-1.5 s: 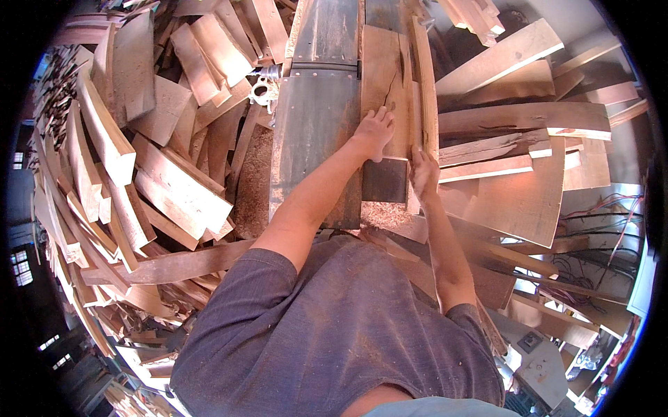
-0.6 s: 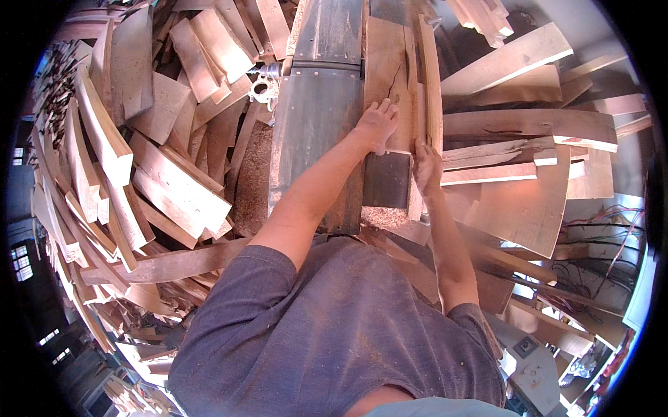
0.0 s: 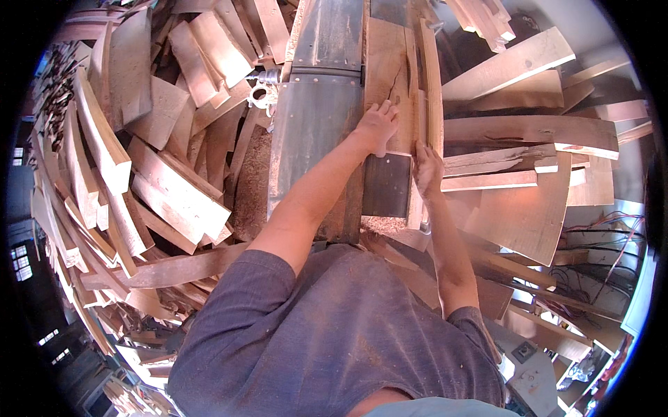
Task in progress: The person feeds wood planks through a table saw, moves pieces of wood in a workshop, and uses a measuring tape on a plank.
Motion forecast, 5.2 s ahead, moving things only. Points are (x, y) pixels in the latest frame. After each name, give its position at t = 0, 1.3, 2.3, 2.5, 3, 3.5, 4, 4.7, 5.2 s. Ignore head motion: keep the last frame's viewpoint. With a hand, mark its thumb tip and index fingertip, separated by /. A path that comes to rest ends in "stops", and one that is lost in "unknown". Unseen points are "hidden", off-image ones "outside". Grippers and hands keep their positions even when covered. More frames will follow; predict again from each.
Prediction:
cracked wooden plank: (389, 85) (388, 72) (389, 65) (389, 65) (388, 61) (387, 57) (387, 53) (387, 48) (383, 27)
left hand: (378, 147)/(391, 121) (378, 132)/(393, 106) (378, 124)/(393, 99) (378, 124)/(393, 97) (378, 121)/(392, 94) (378, 116)/(391, 92) (378, 114)/(392, 88) (379, 106)/(392, 83) (377, 79)/(391, 56)
right hand: (416, 158)/(417, 142) (416, 143)/(418, 126) (416, 135)/(417, 120) (417, 136)/(417, 118) (417, 131)/(417, 115) (417, 125)/(417, 112) (417, 124)/(417, 108) (418, 117)/(418, 101) (418, 83)/(417, 69)

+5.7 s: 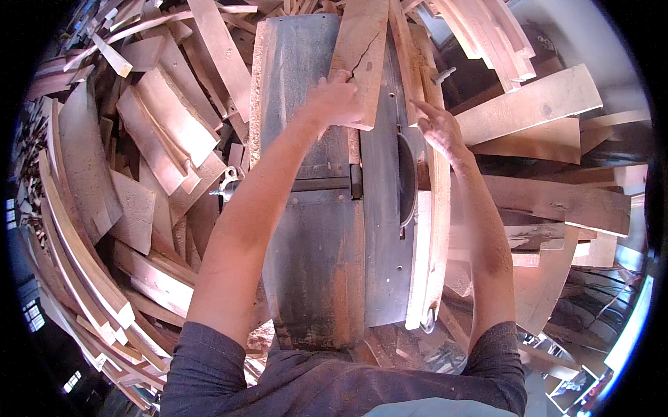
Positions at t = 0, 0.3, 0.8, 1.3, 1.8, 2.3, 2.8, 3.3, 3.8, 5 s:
cracked wooden plank: (358, 60) (361, 55) (314, 111) (317, 378) (332, 389) (333, 359) (348, 365) (339, 365) (339, 349) (356, 312)
narrow sawn wood strip: (407, 63) (422, 64) (522, 206) (490, 345) (444, 390) outside outside stops
left hand: (361, 116)/(354, 88) (386, 111)/(359, 75) (293, 162)/(303, 132) (278, 405)/(304, 378) (298, 404)/(329, 390) (317, 381)/(322, 355) (324, 389)/(335, 371) (337, 387)/(344, 374) (346, 387)/(353, 373) (265, 402)/(263, 384)
right hand: (419, 122)/(413, 98) (450, 109)/(454, 96) (517, 318)/(515, 282) (458, 409)/(466, 388) outside/(419, 402) outside outside outside (367, 374)/(363, 360) (381, 363)/(378, 361)

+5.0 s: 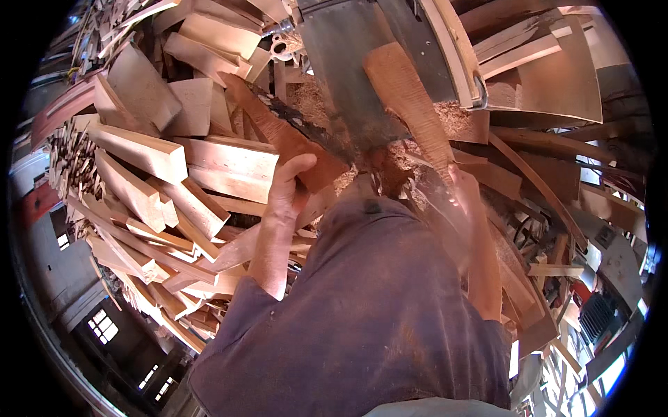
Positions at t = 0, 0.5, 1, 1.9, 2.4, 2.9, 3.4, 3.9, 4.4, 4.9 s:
cracked wooden plank: (409, 104) (397, 132) (304, 210) (291, 331) (323, 362) (372, 377) (387, 410) hidden hidden hidden
wedge-shaped wood offcut with dark edge: (287, 130) (343, 159) (304, 193) (257, 342) (261, 336) stops
left hand: (313, 157)/(312, 139) (370, 192)/(361, 182) (322, 248)/(323, 219) (301, 334)/(286, 312) (334, 361)/(321, 347) (376, 378)/(366, 371) (393, 416)/(385, 412) (381, 402)/(382, 399) (363, 349)/(363, 347) (343, 332)/(344, 330)
right hand: (454, 166)/(451, 178) (446, 197)/(439, 217) (400, 243)/(399, 223) (329, 318)/(308, 309) (325, 354)/(322, 339) (352, 374)/(355, 360) (337, 327)/(338, 321) (342, 310)/(345, 307) (353, 277)/(356, 275) (421, 214)/(417, 209)

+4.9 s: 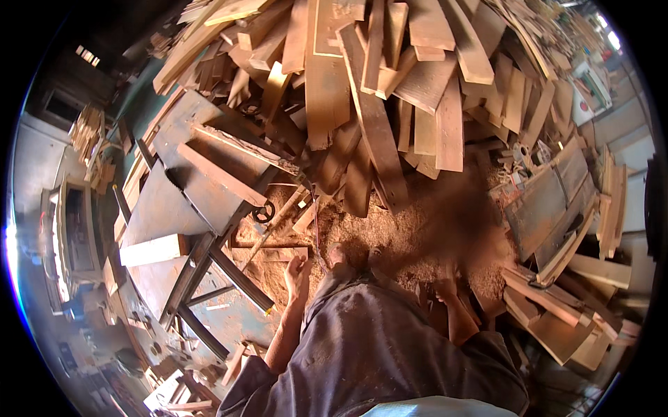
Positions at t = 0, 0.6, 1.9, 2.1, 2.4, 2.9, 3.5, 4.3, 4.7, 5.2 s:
wide brown wooden board: hidden hidden hidden hidden hidden hidden (519, 58) (518, 59) (515, 54) (521, 72)
left hand: (309, 261)/(308, 261) (331, 236)/(328, 234) (418, 182)/(416, 180) (414, 156)/(409, 154) (431, 120)/(428, 115) (468, 39)/(459, 28) (445, 23)/(426, 8) (443, 23)/(427, 9) (444, 24)/(428, 10) (438, 22)/(426, 8)
right hand: (434, 290)/(434, 286) (414, 289)/(415, 287) (446, 235)/(443, 233) (448, 218)/(445, 218) (460, 193)/(456, 196) (505, 130)/(503, 131) (512, 100)/(511, 100) (525, 81)/(525, 83) (520, 77)/(518, 79) (517, 106)/(517, 107)

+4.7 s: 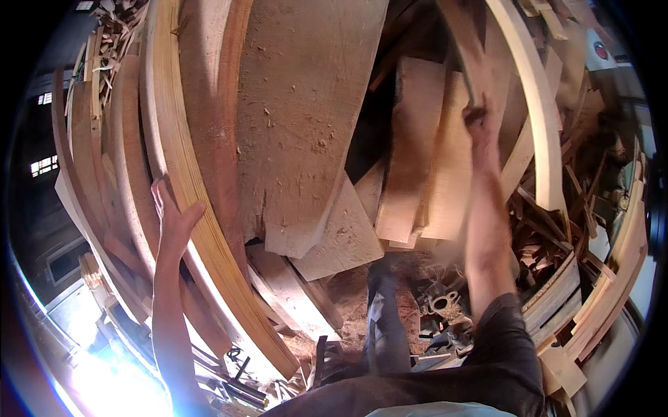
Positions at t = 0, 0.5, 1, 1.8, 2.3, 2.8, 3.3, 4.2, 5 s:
wide brown wooden board: (466, 50) (435, 260) outside outside (400, 398) (405, 385) (369, 398) (398, 392) (398, 392)
left hand: (200, 202)/(163, 179) (198, 178)/(162, 159) (297, 401)/(309, 368) (324, 388)/(329, 377) (332, 385)/(332, 379) (290, 381)/(290, 380) (258, 368)/(258, 364) (334, 396)/(332, 396) (350, 412)/(351, 406)
right hand: (485, 96)/(480, 98) (424, 292)/(432, 276) (365, 415)/(382, 403) outside (393, 405)/(393, 395) (380, 397)/(380, 386) (341, 399)/(343, 393) (343, 416)/(343, 415) outside

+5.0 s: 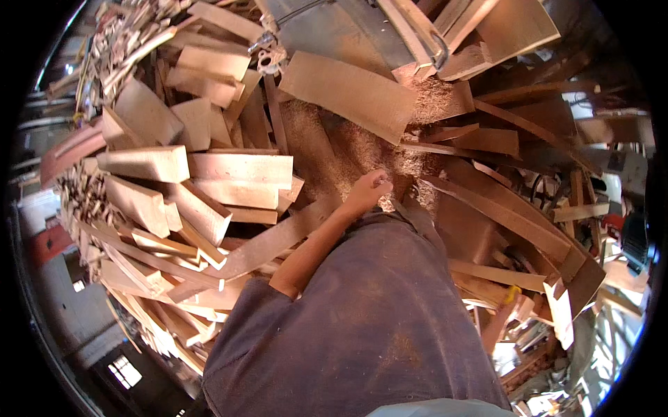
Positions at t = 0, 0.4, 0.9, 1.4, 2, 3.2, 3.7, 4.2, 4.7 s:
yellow tape measure: (511, 296) (420, 179) (412, 150) (441, 115) (439, 115) (473, 282) (494, 315) (522, 313) (525, 313)
left hand: (393, 186)/(388, 184) (410, 174)/(408, 183) (395, 148)/(398, 151) (296, 64)/(293, 70) (297, 57)/(291, 58) (401, 148)/(397, 146) (392, 159)/(385, 161) (356, 133)/(358, 142) (365, 110)/(368, 111)
right hand: (514, 288)/(511, 283) (431, 189)/(424, 174) (410, 166)/(408, 145) (442, 145)/(443, 120) (435, 144)/(435, 120) (455, 288)/(464, 278) (484, 318)/(487, 319) (509, 285)/(512, 286) (480, 246)/(484, 243)

